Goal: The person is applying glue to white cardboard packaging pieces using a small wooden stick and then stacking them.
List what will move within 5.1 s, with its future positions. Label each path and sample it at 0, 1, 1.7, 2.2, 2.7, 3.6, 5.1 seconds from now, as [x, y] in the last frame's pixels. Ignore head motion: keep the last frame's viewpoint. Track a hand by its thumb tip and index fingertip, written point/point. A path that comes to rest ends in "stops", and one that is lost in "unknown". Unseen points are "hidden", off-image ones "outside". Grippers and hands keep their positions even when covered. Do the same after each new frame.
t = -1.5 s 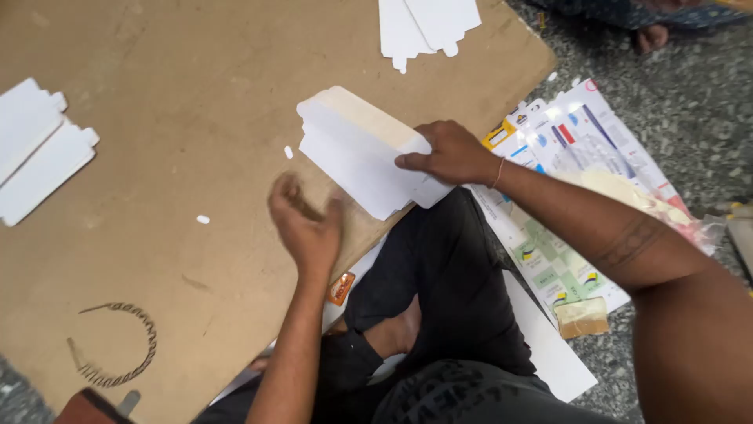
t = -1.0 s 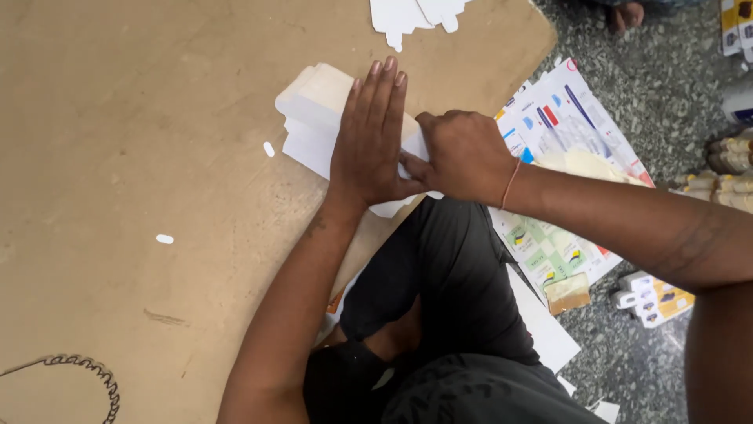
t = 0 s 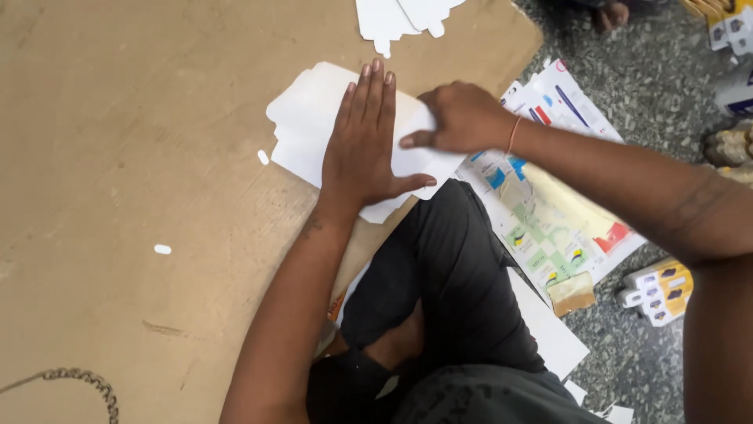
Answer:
stack of white cardboard blanks: [359, 141] [367, 136] [371, 136] [371, 132] [367, 137] [360, 145] [357, 150]
left hand: [440, 184]/[384, 74] [444, 175]/[384, 70] [446, 179]/[386, 79] [447, 177]/[386, 83] [444, 179]/[385, 87] [443, 182]/[378, 94] [428, 196]/[363, 109]
right hand: [404, 147]/[423, 117] [404, 117]/[431, 105] [399, 110]/[417, 96] [385, 68]/[381, 69] [332, 92]/[353, 76] [335, 92]/[337, 68] [406, 111]/[421, 94]

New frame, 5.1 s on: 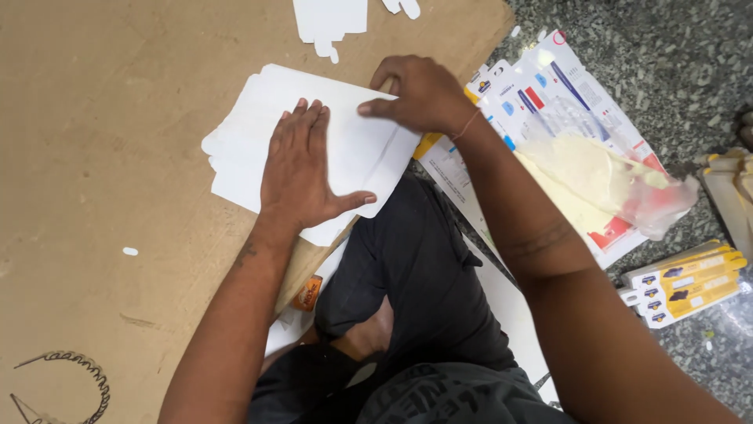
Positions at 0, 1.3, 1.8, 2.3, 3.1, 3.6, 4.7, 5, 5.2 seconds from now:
stack of white cardboard blanks: [312, 151] [339, 145] [386, 97] [355, 94] [381, 89] [401, 55] [416, 16] [427, 11] [421, 11]
white tabbed cardboard pile: [329, 16] [329, 16] [329, 16] outside outside stops
white tabbed cardboard pile: [402, 6] [402, 6] [402, 6] outside hidden hidden hidden hidden hidden
left hand: [378, 200]/[317, 109] [393, 210]/[355, 107] [432, 174]/[412, 61] [423, 171]/[403, 58] [430, 167]/[410, 54] [449, 134]/[426, 14] [468, 102]/outside [466, 60]/outside [452, 66]/[392, 1]
right hand: [365, 109]/[384, 90] [379, 123]/[407, 110] [459, 12]/[498, 15] outside [469, 85]/[464, 81] [472, 53]/[473, 39] [438, 55]/[472, 38] stops

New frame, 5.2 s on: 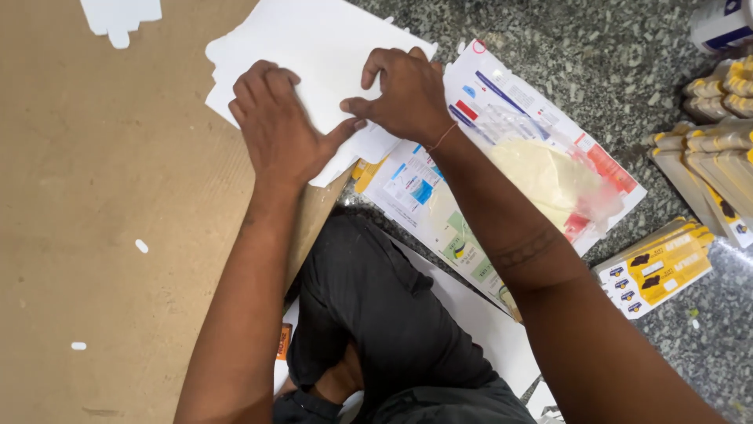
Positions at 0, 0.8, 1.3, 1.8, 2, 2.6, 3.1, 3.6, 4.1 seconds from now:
stack of white cardboard blanks: [320, 80] [322, 90] [319, 95] [317, 98] [323, 93] [315, 104] stops
left hand: [362, 122]/[290, 78] [366, 131]/[281, 80] [367, 141]/[262, 62] [370, 140]/[257, 59] [370, 132]/[257, 59] [358, 149]/[254, 77] [352, 152]/[249, 77] stops
right hand: [348, 111]/[373, 91] [385, 59]/[390, 52] [354, 112]/[384, 79] [351, 115]/[377, 66] [350, 83]/[371, 68] [345, 92]/[370, 63] [342, 95]/[369, 56] [343, 68]/[343, 63] [342, 60]/[344, 48]

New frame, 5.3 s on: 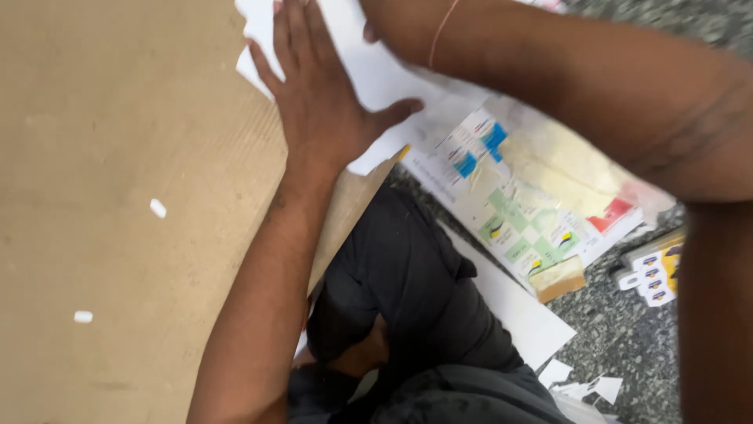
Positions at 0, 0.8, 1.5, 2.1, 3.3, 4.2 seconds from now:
stack of white cardboard blanks: [362, 59] [370, 52] [370, 51] [353, 54] [355, 44] [350, 52]
left hand: [421, 107]/[299, 4] [407, 111]/[289, 6] [401, 114]/[289, 9] [402, 105]/[279, 16] [385, 124]/[257, 35] [379, 124]/[279, 14]
right hand: [370, 52]/[392, 25] [392, 12]/outside [454, 66]/[443, 67] [386, 82]/[422, 64] [393, 43]/[435, 31] outside

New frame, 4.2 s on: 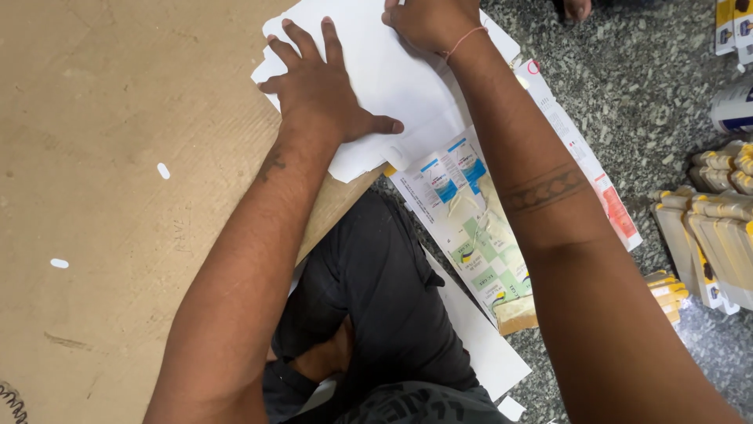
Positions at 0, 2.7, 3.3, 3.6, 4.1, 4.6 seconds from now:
stack of white cardboard blanks: [379, 65] [384, 58] [398, 54] [397, 56] [392, 60] [390, 58]
left hand: [397, 134]/[320, 20] [404, 125]/[308, 18] [403, 127]/[302, 24] [402, 128]/[300, 22] [400, 124]/[298, 24] [395, 107]/[294, 26]

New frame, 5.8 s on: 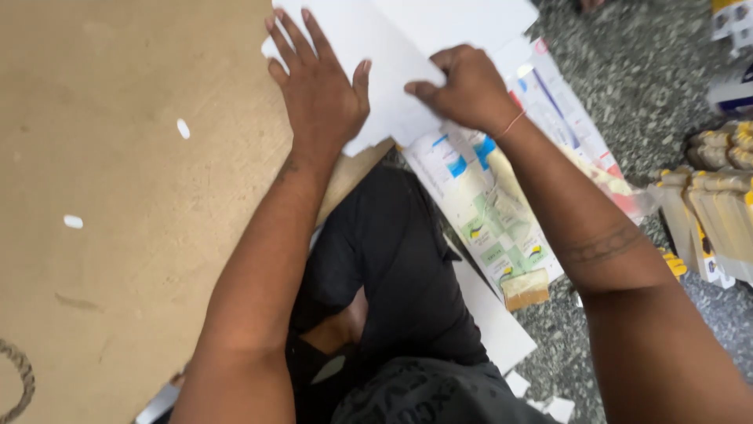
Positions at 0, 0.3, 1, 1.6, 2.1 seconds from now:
stack of white cardboard blanks: [394, 47] [385, 51] [390, 58] [389, 60] [379, 60]
right hand: [407, 89]/[423, 84] [406, 85]/[425, 76] [437, 73]/[440, 75] [427, 88]/[433, 86] [389, 85]/[413, 95]

